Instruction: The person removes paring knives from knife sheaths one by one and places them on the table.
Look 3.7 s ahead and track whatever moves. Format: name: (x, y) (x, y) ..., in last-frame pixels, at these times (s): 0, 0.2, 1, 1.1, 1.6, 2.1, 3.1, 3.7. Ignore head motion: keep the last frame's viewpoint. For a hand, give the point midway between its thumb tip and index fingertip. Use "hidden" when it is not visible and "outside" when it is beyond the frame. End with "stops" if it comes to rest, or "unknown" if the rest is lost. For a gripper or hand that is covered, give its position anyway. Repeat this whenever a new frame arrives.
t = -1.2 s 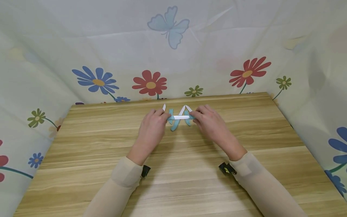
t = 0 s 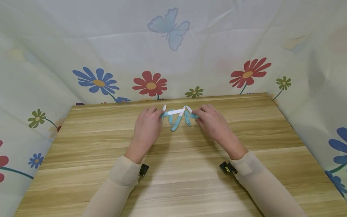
paring knife with blue handle and white blade: (168, 113) (166, 112) (156, 109) (154, 108) (149, 107) (144, 108) (143, 111) (145, 113)
blue knife sheath: (194, 116) (194, 116) (183, 111) (180, 111) (169, 109) (161, 107) (155, 119) (154, 123)
left hand: (159, 115) (158, 115) (148, 113) (147, 113) (143, 113) (139, 115) (138, 118) (140, 118)
right hand: (190, 117) (189, 116) (177, 113) (175, 113) (164, 112) (157, 109) (151, 113) (150, 113)

